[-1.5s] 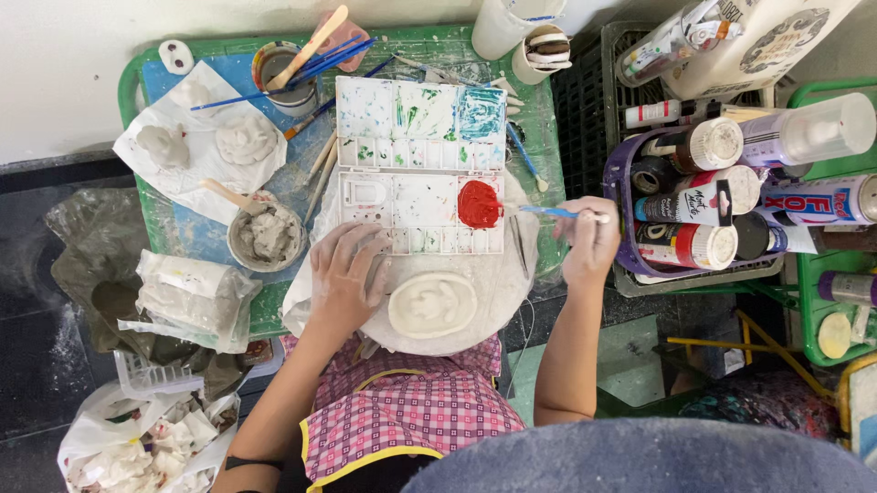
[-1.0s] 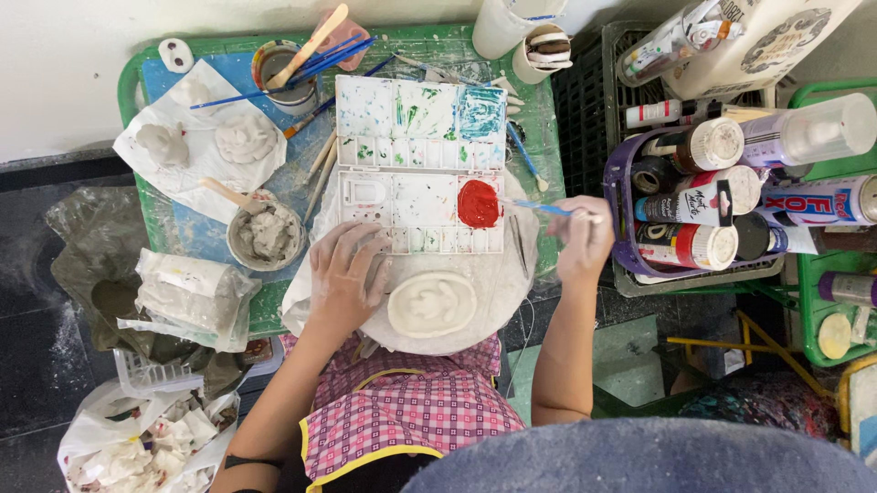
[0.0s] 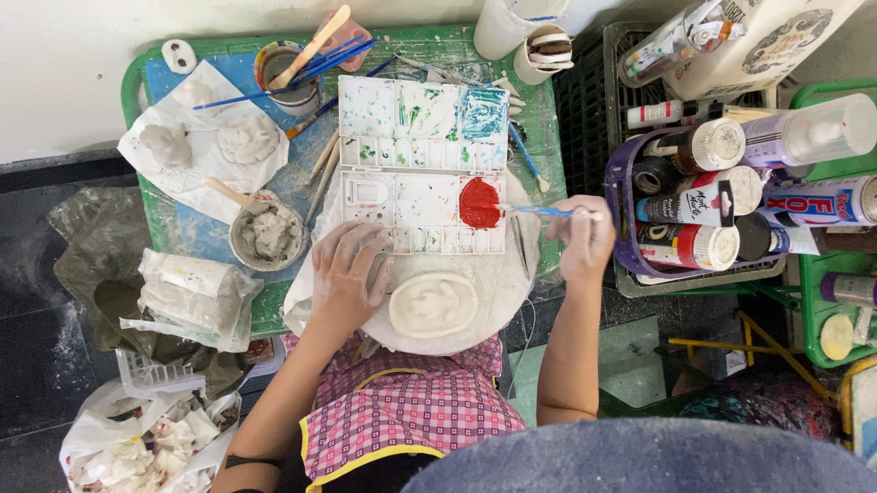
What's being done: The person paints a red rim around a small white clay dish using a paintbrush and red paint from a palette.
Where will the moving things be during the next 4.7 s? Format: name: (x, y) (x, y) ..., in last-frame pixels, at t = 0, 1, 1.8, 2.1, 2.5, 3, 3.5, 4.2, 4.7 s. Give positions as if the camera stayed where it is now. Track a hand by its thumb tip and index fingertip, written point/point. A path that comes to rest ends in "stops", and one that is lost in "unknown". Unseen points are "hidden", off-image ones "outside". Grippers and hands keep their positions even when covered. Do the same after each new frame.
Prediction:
light blue paintbrush with white tip: (548, 211) (537, 212) (534, 210) (531, 206) (534, 201) (541, 201) (543, 208) (542, 224) (550, 230)
right hand: (582, 208)/(565, 208) (560, 212)/(557, 216) (561, 215)/(556, 214) (567, 215)/(561, 210) (571, 206)/(567, 205) (586, 207)/(569, 205) (572, 213)/(562, 209) (563, 225)/(564, 228) (566, 233)/(569, 231)

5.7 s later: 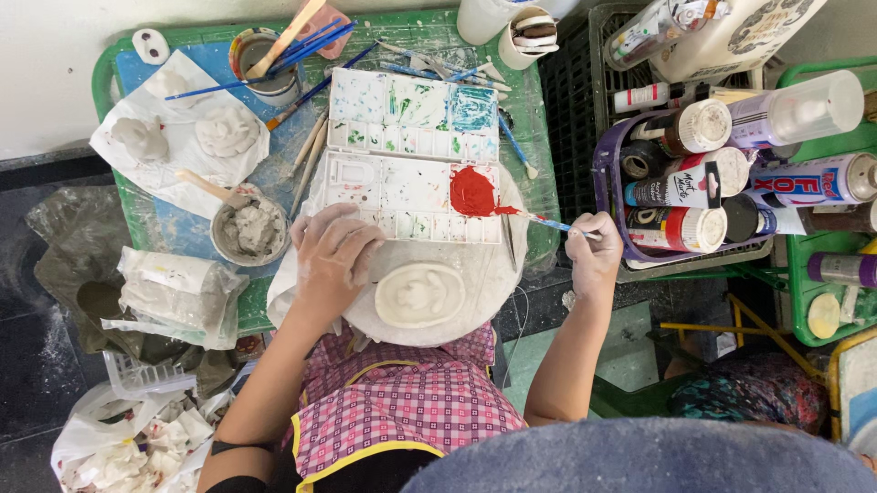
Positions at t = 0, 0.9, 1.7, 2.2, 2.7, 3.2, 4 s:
light blue paintbrush with white tip: (548, 223) (540, 208) (556, 220) (553, 205) (555, 208) (560, 203) (540, 214)
right hand: (571, 230)/(581, 232) (575, 207)/(567, 212) (592, 226)/(590, 231) (589, 203)/(578, 207) (586, 204)/(582, 205) (594, 205)/(577, 206) (562, 209)/(553, 212)

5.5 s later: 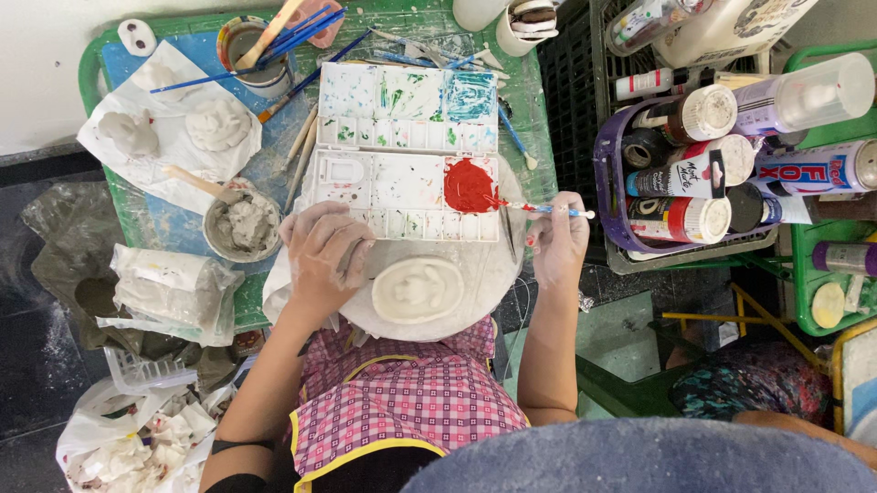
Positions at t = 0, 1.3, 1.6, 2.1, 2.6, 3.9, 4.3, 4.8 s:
light blue paintbrush with white tip: (540, 208) (547, 204) (537, 204) (540, 207) (573, 206) (552, 181) (543, 165) (478, 111)
right hand: (564, 203)/(555, 207) (563, 208)/(563, 203) (548, 209)/(553, 205) (553, 214)/(555, 210) (594, 204)/(588, 206) (569, 176)/(563, 174) (549, 150)/(543, 159) (471, 91)/(474, 117)

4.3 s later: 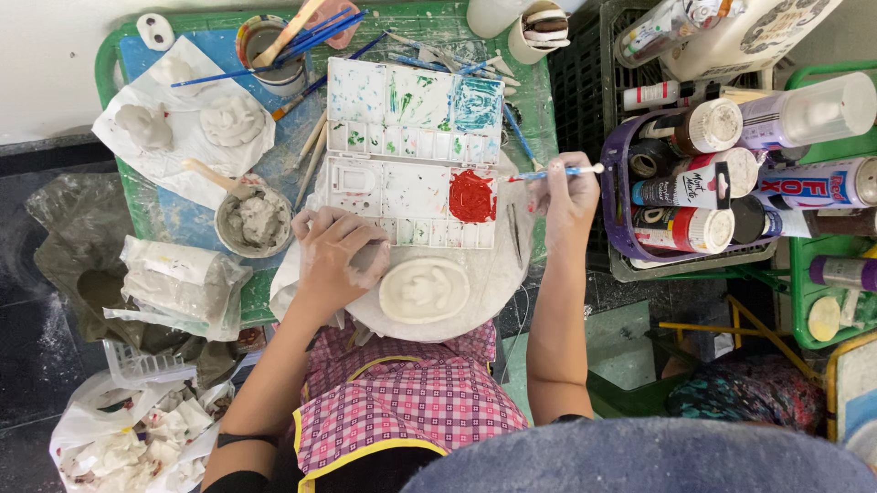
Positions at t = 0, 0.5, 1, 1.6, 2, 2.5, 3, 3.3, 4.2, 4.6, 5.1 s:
light blue paintbrush with white tip: (551, 174) (489, 119) (458, 105) (449, 116) (445, 127) stops
crumpled white wipe: (284, 288) (284, 288) (284, 288) (284, 288) (284, 288) (313, 288) (305, 299) (291, 284) (307, 284) stops
left hand: (385, 249)/(382, 242) (386, 248)/(381, 239) (389, 247)/(382, 238) (390, 245)/(384, 240) (369, 260)/(366, 246) (325, 303)/(306, 270) (308, 312)/(287, 293) (295, 332)/(282, 297) (312, 293)/(301, 270) (324, 287)/(315, 270) (420, 340)/(400, 280)
right hand: (557, 160)/(551, 168) (483, 99)/(485, 125) (447, 76)/(470, 99) (434, 100)/(460, 102) (532, 89)/(490, 128) (434, 257)/(446, 232) (328, 358)/(297, 350) (286, 359)/(275, 337) (560, 243)/(564, 236) (559, 230)/(559, 220) (507, 246)/(502, 236)

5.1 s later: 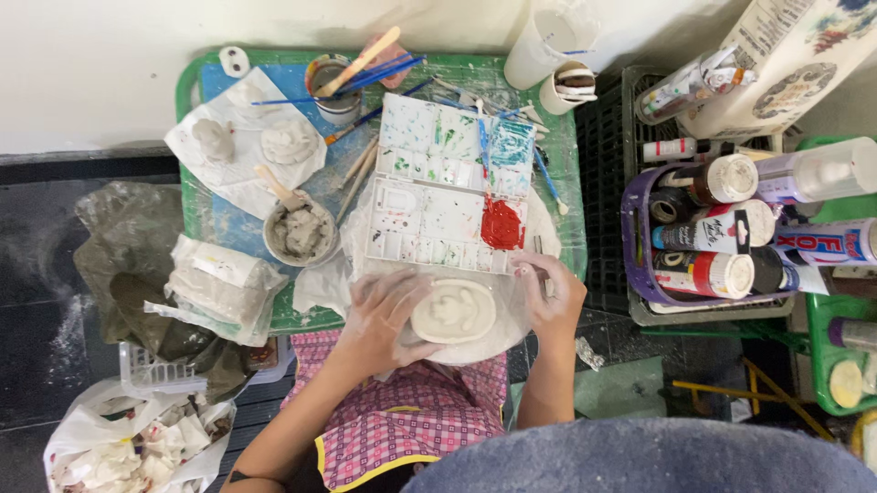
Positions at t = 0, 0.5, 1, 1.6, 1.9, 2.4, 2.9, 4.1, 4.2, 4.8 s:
thin blue paintbrush: (289, 100) (289, 100) (289, 100) (260, 83) (238, 80) (261, 73) (281, 69) (291, 60) (289, 59) (276, 70)
bunch of blue paintbrushes: (378, 73) (378, 73) (391, 85) (380, 70) (380, 85) (377, 89) (384, 54) (372, 65) (374, 62) (389, 53)
left hand: (439, 346)/(428, 285) (345, 275)/(316, 244) (284, 221)/(266, 199) (237, 74)/(249, 71) (192, 67)/(211, 67) (235, 65)/(245, 64) (279, 66)/(279, 58) (294, 53)/(294, 47) (291, 50)/(285, 46) (272, 71)/(264, 55)
right hand: (527, 264)/(523, 254) (390, 125)/(376, 89) (419, 39)/(421, 37) outside/(425, 2) (401, 51)/(404, 54) (397, 96)/(397, 75) (415, 35)/(418, 10) (399, 58)/(400, 48) (405, 49)/(409, 44) (427, 14)/(436, 21)

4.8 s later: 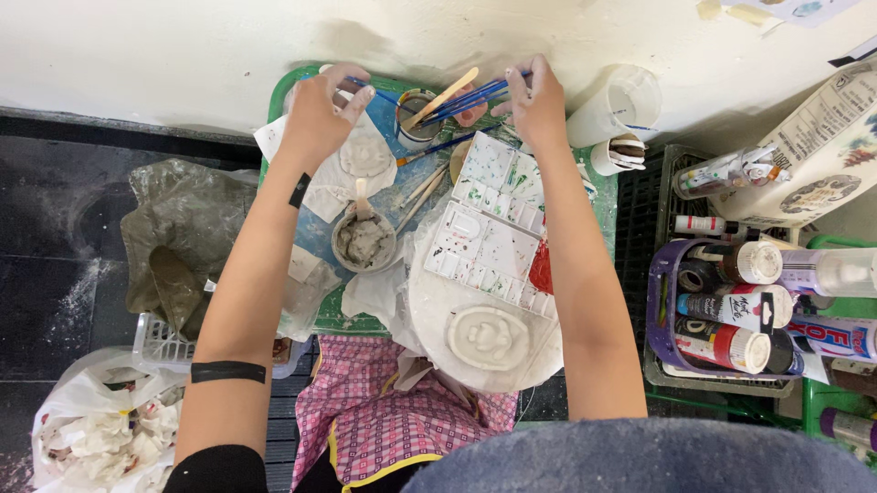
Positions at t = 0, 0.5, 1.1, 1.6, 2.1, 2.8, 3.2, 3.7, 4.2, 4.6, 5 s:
thin blue paintbrush: (382, 95) (384, 98) (384, 95) (388, 94) (429, 83) (387, 90) (381, 92) (380, 86) (368, 77) stops
long wooden craft stick: (443, 99) (443, 99) (443, 99) (443, 99) (457, 91) (412, 81) (406, 81) (407, 82) (398, 79) stops
left hand: (370, 94)/(365, 78) (374, 103)/(372, 88) (375, 100)/(372, 85) (374, 83)/(375, 76) (441, 107)/(435, 96) (409, 92)/(402, 81) (404, 91)/(397, 83) (403, 89)/(399, 81) (394, 84)/(390, 76) stops
right hand: (510, 70)/(516, 77) (483, 97)/(498, 79) (514, 63)/(524, 58) (528, 56)/(536, 47) (482, 84)/(504, 70) (459, 74)/(462, 74) (484, 47)/(476, 48) (469, 87)/(474, 64) (475, 104)/(481, 80) (477, 100)/(477, 81) (483, 69)/(478, 70)

